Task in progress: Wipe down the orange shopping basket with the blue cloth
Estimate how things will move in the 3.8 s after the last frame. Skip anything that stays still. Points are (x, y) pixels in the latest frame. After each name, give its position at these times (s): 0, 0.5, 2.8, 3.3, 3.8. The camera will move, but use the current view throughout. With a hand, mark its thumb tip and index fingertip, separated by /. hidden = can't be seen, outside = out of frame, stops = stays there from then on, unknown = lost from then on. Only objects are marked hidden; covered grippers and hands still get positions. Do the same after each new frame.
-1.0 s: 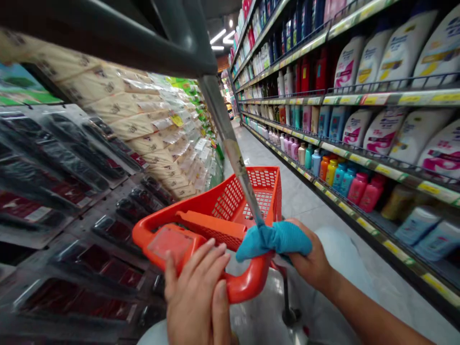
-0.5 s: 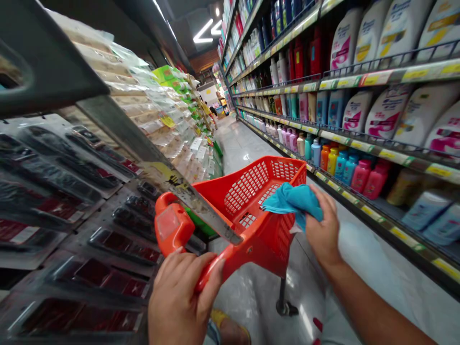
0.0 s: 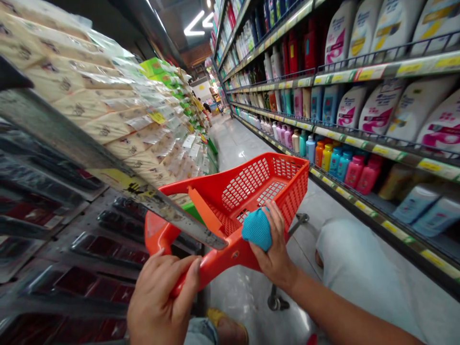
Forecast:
orange shopping basket cart: (241, 209) (226, 210) hidden hidden hidden
blue cloth: (257, 229) (266, 205) (264, 216) (259, 220) (270, 211)
right hand: (250, 243)/(261, 211) (263, 220)/(267, 201) (263, 224)/(268, 209) (263, 229)/(264, 209) (270, 222)/(272, 202)

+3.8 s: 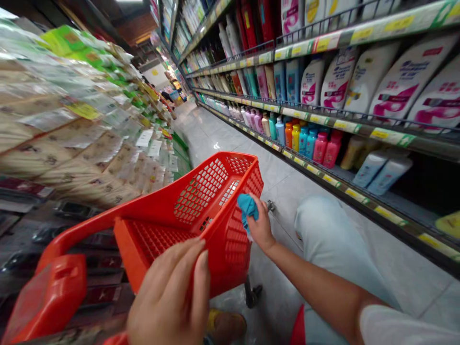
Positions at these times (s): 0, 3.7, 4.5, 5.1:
orange shopping basket cart: hidden (189, 251) (188, 254) (190, 214)
blue cloth: (247, 208) (288, 189) (308, 222) (279, 219)
right hand: (249, 219)/(248, 199) (281, 187)/(284, 188) (292, 225)/(296, 219) (273, 222)/(277, 211)

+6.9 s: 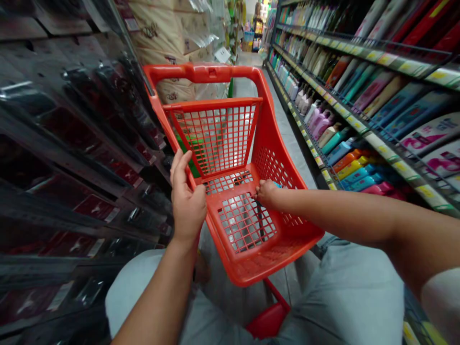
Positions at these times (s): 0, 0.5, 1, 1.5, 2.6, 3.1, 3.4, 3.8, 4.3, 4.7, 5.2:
orange shopping basket cart: (234, 177) (225, 179) (221, 181) (222, 178) (227, 188) (236, 187) (242, 191) (238, 193) (247, 201) (263, 190) (273, 175)
blue cloth: (276, 186) (240, 221) (239, 181) (228, 176) (240, 257) (283, 237) (267, 152) (270, 143) (307, 163) (307, 181) (311, 161)
left hand: (202, 180)/(192, 149) (202, 193)/(191, 161) (201, 194)/(188, 164) (205, 193)/(192, 164) (204, 195)/(188, 163) (205, 190)/(194, 160) (202, 187)/(199, 159) (197, 180)/(193, 153) (198, 186)/(190, 162) (290, 275)/(294, 232) (278, 255)/(280, 220)
right hand: (254, 199)/(252, 197) (246, 223)/(237, 213) (241, 180)/(239, 177) (231, 183)/(226, 180) (259, 262)/(247, 254) (262, 228)/(258, 227) (276, 184)/(273, 189) (280, 168)/(278, 173) (319, 185)/(298, 179) (302, 205)/(304, 192) (303, 181)/(310, 163)

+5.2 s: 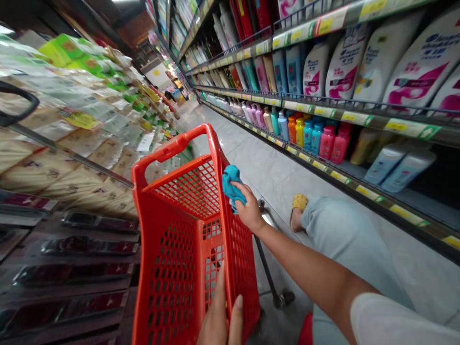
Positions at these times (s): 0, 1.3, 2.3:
orange shopping basket cart: (195, 235) (203, 223) (211, 194)
blue cloth: (233, 186) (252, 189) (274, 190)
left hand: (233, 305)/(220, 270) (206, 312)/(206, 280) (224, 195)/(226, 184)
right hand: (240, 204)/(232, 188) (256, 194)/(256, 180) (273, 196)/(277, 186)

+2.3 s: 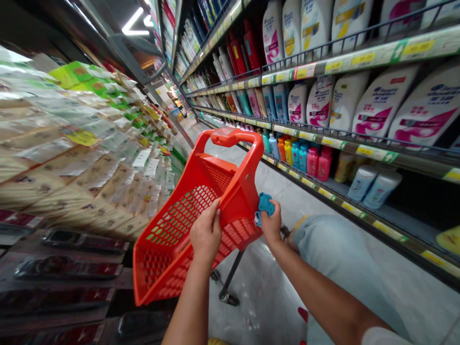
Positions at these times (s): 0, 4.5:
orange shopping basket cart: (205, 211) (182, 268)
blue cloth: (264, 206) (249, 243)
left hand: (216, 212)/(219, 200) outside/(221, 331)
right hand: (264, 212)/(268, 203) (256, 283)/(231, 248)

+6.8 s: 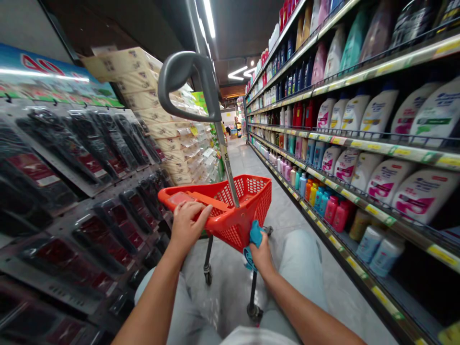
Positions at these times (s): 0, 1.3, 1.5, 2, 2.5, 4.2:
blue cloth: hidden (252, 204) (264, 208) (243, 216) (231, 228) (235, 212)
left hand: (211, 208)/(210, 219) (228, 213)/(223, 211) (227, 210)/(221, 215) (233, 207)/(227, 213) (234, 203)/(227, 209) (232, 199)/(224, 206)

